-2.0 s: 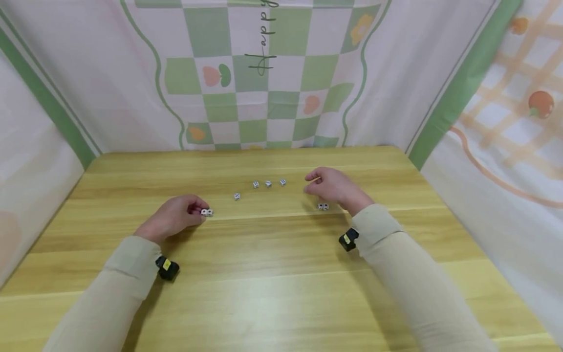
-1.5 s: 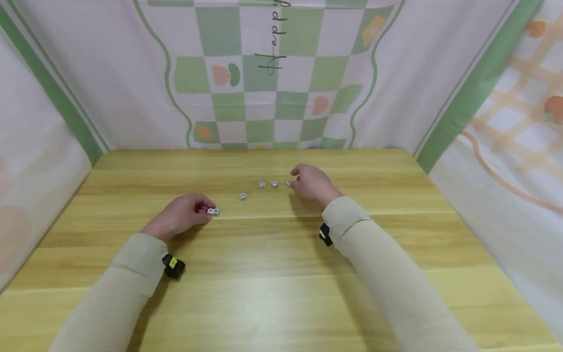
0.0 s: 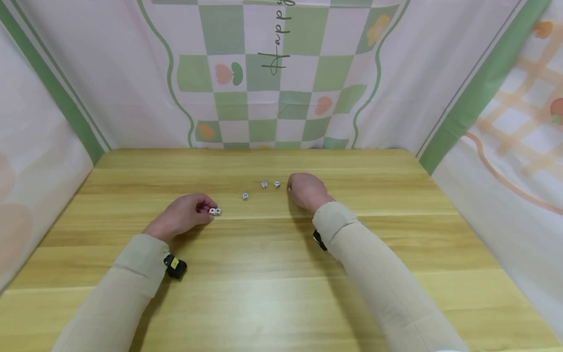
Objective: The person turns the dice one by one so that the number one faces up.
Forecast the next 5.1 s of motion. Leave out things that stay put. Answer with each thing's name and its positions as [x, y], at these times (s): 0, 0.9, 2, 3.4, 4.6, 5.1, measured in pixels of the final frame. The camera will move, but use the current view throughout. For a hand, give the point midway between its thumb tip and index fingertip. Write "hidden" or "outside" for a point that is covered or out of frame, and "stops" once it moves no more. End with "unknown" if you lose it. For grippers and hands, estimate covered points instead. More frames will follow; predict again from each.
small white die: [289, 188] [291, 200] [294, 210] stops
right hand: [302, 189] [303, 203] [302, 213] stops

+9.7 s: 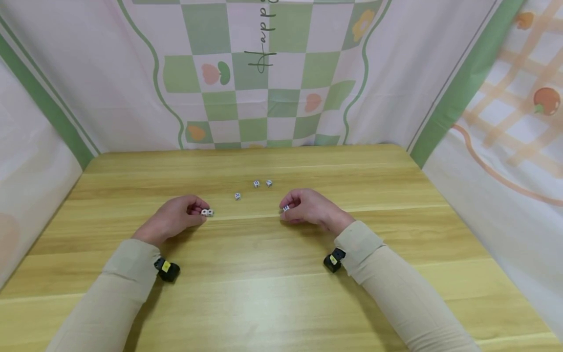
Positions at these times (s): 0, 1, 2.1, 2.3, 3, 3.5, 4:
small white die: [286, 208] [284, 207] [284, 206] [283, 207] [301, 183] [330, 183] [343, 197]
right hand: [293, 213] [293, 210] [292, 209] [292, 210] [310, 186] [338, 185] [354, 202]

